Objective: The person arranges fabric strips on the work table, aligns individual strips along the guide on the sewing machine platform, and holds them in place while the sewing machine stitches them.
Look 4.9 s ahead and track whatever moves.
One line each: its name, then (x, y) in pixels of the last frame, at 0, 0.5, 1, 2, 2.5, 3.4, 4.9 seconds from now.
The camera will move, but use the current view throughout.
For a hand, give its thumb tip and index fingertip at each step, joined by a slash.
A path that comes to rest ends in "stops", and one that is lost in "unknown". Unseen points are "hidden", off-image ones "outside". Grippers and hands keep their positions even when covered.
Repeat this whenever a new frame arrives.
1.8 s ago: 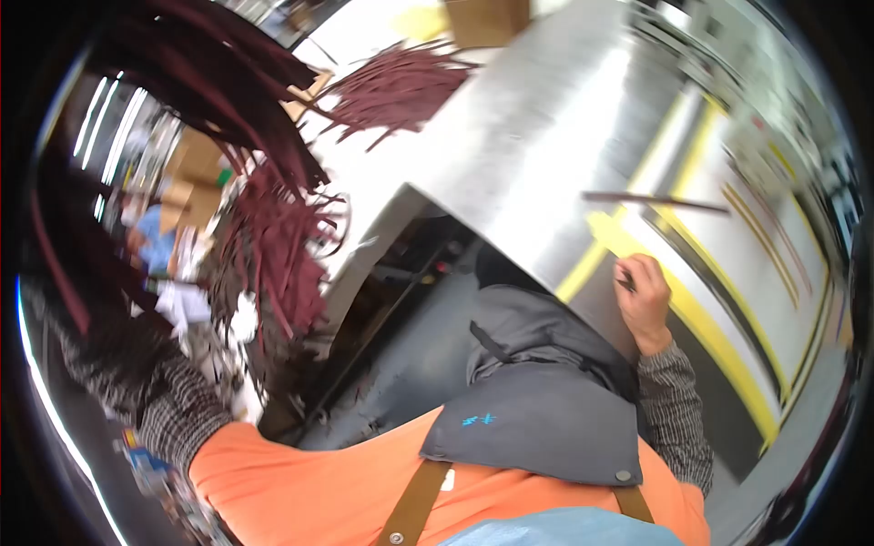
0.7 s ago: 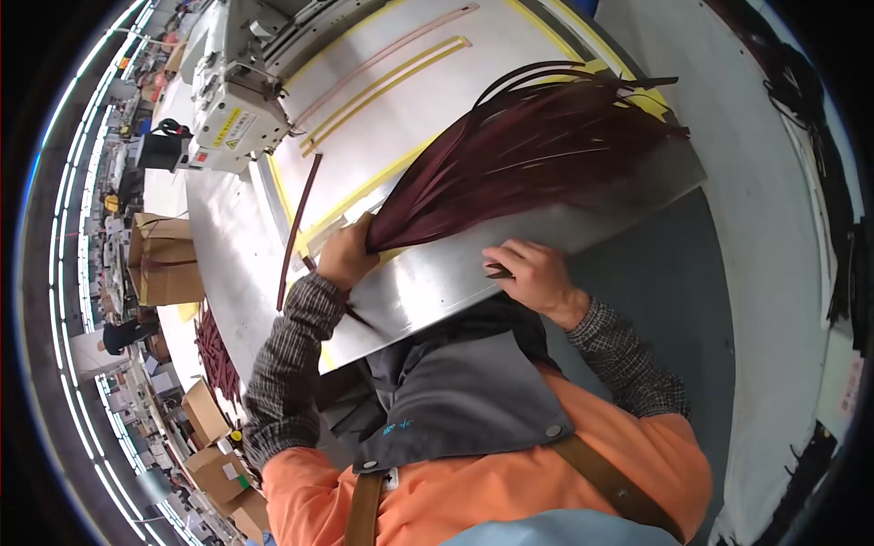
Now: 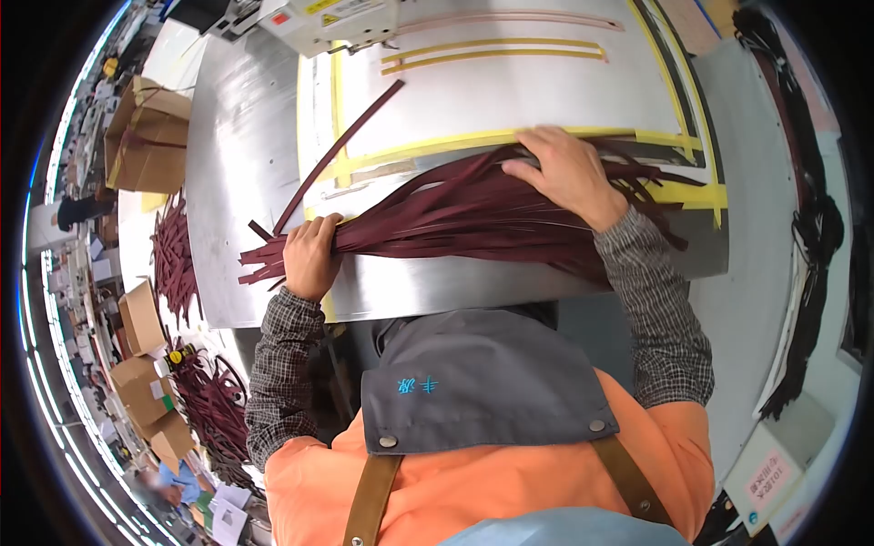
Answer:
bundle of maroon fabric strips: (457, 212) (419, 224) (406, 243) (422, 240) (422, 240) (428, 215) (414, 240)
short stitched maroon strip: (329, 154) (329, 154) (335, 150) (294, 108) stops
small dark thread snips: hidden hidden (523, 221) (472, 191) (463, 161) hidden (438, 226)
left hand: (334, 244)/(338, 216) (326, 256)/(313, 219) (309, 256)/(289, 216) (315, 142)/(314, 124) (379, 219)/(378, 175) (354, 258)/(344, 207) (378, 254)/(372, 240)
right hand: (508, 169)/(523, 139) (515, 256)/(524, 192) (495, 220)/(506, 184) (466, 206)/(473, 194) (452, 180)/(461, 165) (573, 240)/(583, 223) (429, 227)/(426, 209)

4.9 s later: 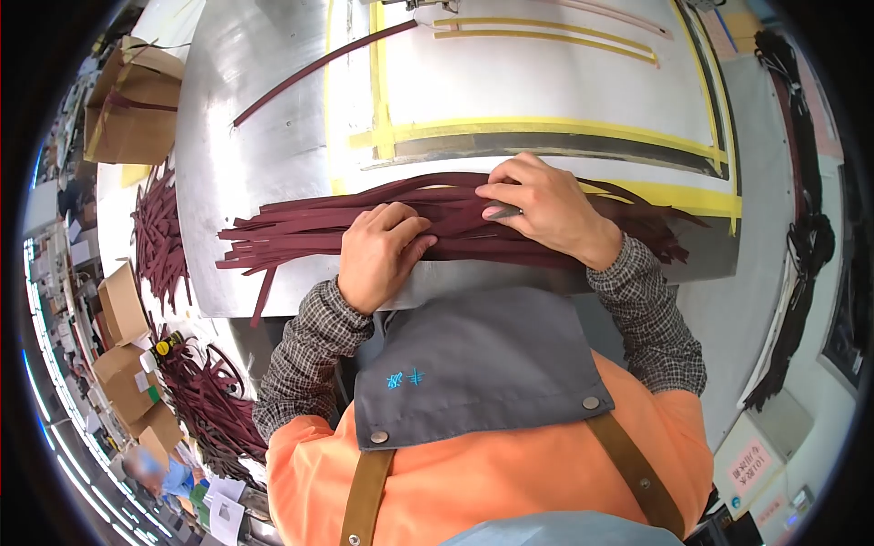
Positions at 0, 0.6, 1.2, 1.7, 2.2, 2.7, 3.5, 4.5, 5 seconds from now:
long maroon fabric strip: (457, 202) (481, 186) (527, 78) (567, 134) (579, 166) (479, 83) (608, 131) (595, 116) (607, 122)
small dark thread snips: (503, 213) (581, 149) (742, 111) (598, 149) (600, 149) (522, 70) (489, 78) stops
left hand: (431, 239)/(425, 222) (433, 218)/(423, 194) (327, 141)/(330, 135) (444, 122)/(454, 109) (469, 146)/(474, 125) (445, 87)/(452, 82) (458, 89)/(459, 81) (453, 87)/(455, 85) (448, 86)/(450, 83)
right hand: (493, 213)/(491, 193) (543, 169)/(555, 155) (725, 103)/(726, 92) (588, 143)/(588, 129) (581, 142)/(583, 132) (503, 79)/(512, 76) (464, 80)/(468, 78) stops

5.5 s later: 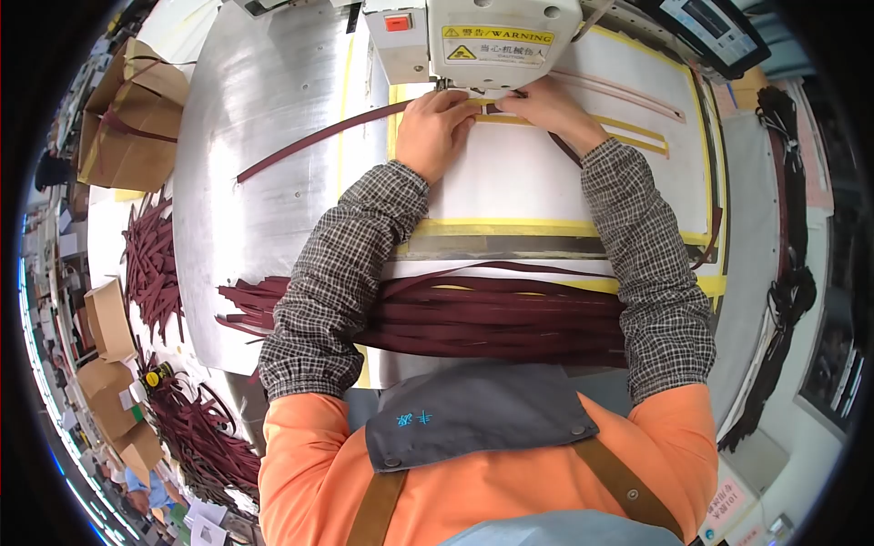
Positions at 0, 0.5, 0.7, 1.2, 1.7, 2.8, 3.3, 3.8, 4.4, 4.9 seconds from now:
long maroon fabric strip: (567, 149) (558, 146) (568, 145) (496, 110) (591, 127) (542, 285) (532, 283) (530, 276) (503, 246) (580, 118)
small dark thread snips: (516, 93) (507, 95) (520, 95) (517, 102) (674, 167) (550, 112) (535, 103) (544, 106) (569, 106) (668, 143)
right hand: (498, 102)/(504, 97) (493, 105)/(498, 94) (499, 105)/(505, 106) (499, 106)/(511, 101) (669, 164)/(672, 158) (532, 109)/(538, 112) (516, 105)/(525, 110) (524, 104)/(529, 117) (546, 110)/(567, 115) (649, 138)/(662, 152)

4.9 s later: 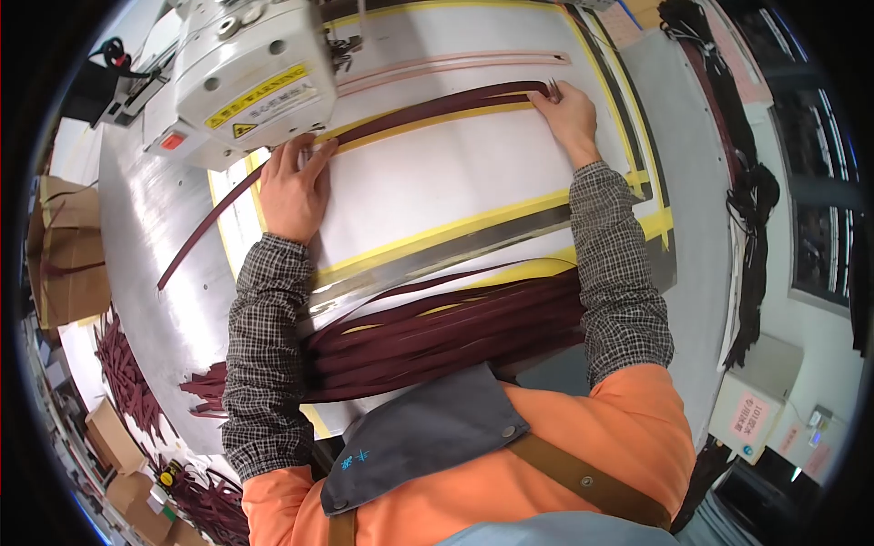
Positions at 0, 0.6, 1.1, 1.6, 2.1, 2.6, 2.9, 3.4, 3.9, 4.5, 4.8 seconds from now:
long maroon fabric strip: (437, 106) (445, 107) (439, 110) (437, 111) (434, 112) (429, 113) (427, 114) (417, 116) (411, 108) (397, 111) (368, 118)
small dark thread snips: (553, 91) (546, 121) (542, 122) (381, 157) (540, 121) (497, 127) (354, 169) (346, 171) (345, 160) (357, 156) (375, 152)
left hand: (322, 163)/(332, 141) (321, 162)/(335, 139) (321, 164)/(334, 141) (320, 162)/(332, 140) (321, 164)/(333, 140) (321, 163)/(332, 141) (318, 167)/(326, 144) (314, 170)/(312, 149) (314, 167)/(309, 142) (309, 165)/(305, 141) (306, 170)/(300, 148)
right hand: (529, 95)/(550, 104) (541, 116)/(540, 94) (538, 121)/(536, 98) (394, 145)/(396, 121) (535, 114)/(542, 97) (497, 118)/(498, 98) (356, 159)/(357, 135) (346, 165)/(339, 139) (346, 161)/(338, 130) (353, 156)/(350, 128) (367, 154)/(368, 120)

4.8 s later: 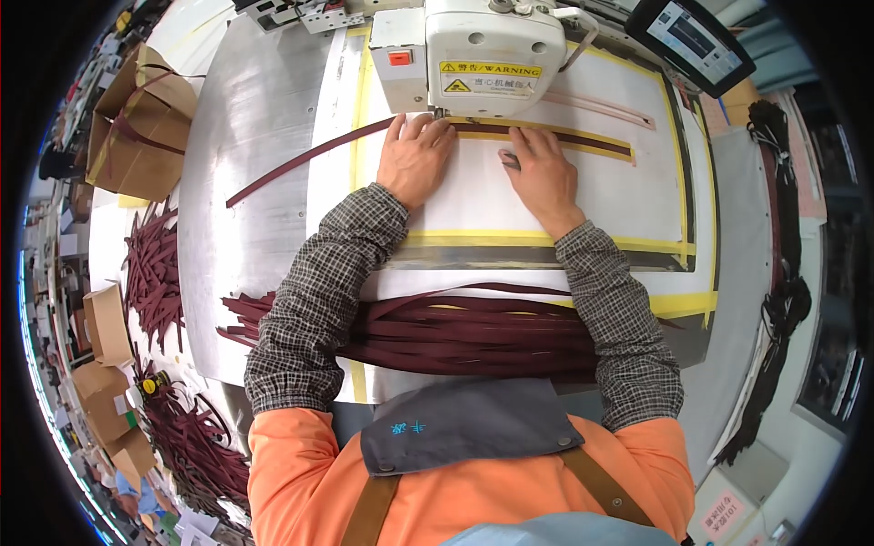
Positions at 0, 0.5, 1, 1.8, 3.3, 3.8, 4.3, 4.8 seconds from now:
long maroon fabric strip: (516, 130) (515, 131) (488, 128) (450, 127) (366, 130) (369, 130) (414, 125) (421, 127)
small dark thread snips: (511, 161) (482, 160) (516, 159) (503, 159) (468, 165) (468, 161) (515, 155) (514, 143)
left hand: (447, 151)/(447, 129) (458, 148)/(460, 124) (433, 146)/(434, 124) (449, 146)/(452, 124) (443, 148)/(453, 124) (445, 150)/(454, 126) (370, 156)/(369, 136) (441, 165)/(447, 145)
right hand: (503, 159)/(515, 131) (477, 159)/(488, 128) (511, 160)/(522, 131) (497, 155)/(510, 130) (466, 161)/(470, 139) (466, 157)/(471, 133) (513, 153)/(517, 133) (535, 133)/(537, 116)

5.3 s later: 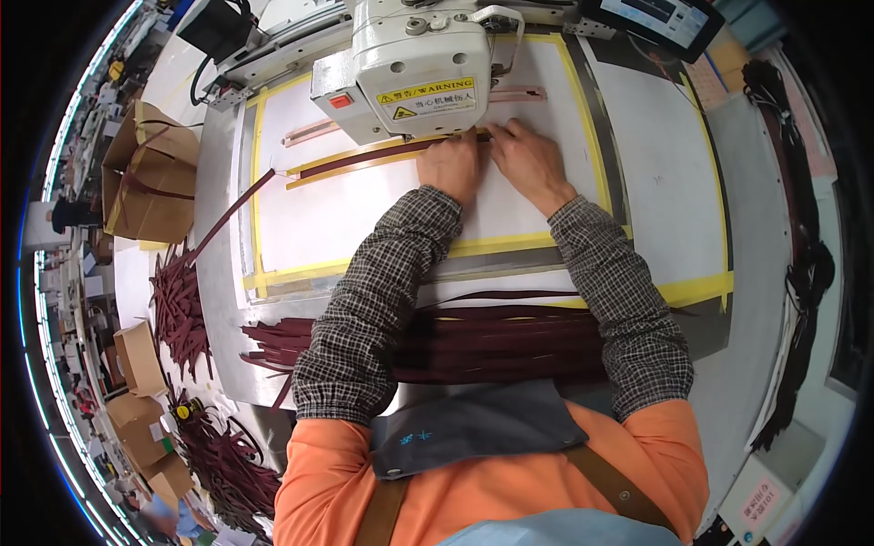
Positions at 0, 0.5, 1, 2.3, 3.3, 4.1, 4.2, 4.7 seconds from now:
long maroon fabric strip: (396, 150) (397, 149) (423, 144) (541, 131) (545, 132) (542, 132) (541, 131) (516, 131)
small dark thread snips: (489, 139) (513, 153) (535, 147) (474, 157) (484, 161) (480, 160) (476, 160) (495, 160)
left hand: (477, 145)/(466, 138) (435, 166)/(431, 158) (439, 169)/(438, 160) (391, 147)/(389, 138) (443, 183)/(452, 164) (444, 184)/(451, 167) (439, 173)/(446, 155) (418, 158)/(423, 140)
right hand: (495, 145)/(492, 126) (508, 155)/(504, 128) (535, 149)/(533, 128) (476, 159)/(462, 137) (486, 160)/(478, 136) (482, 162)/(471, 136) (479, 161)/(469, 135) (495, 160)/(490, 135)

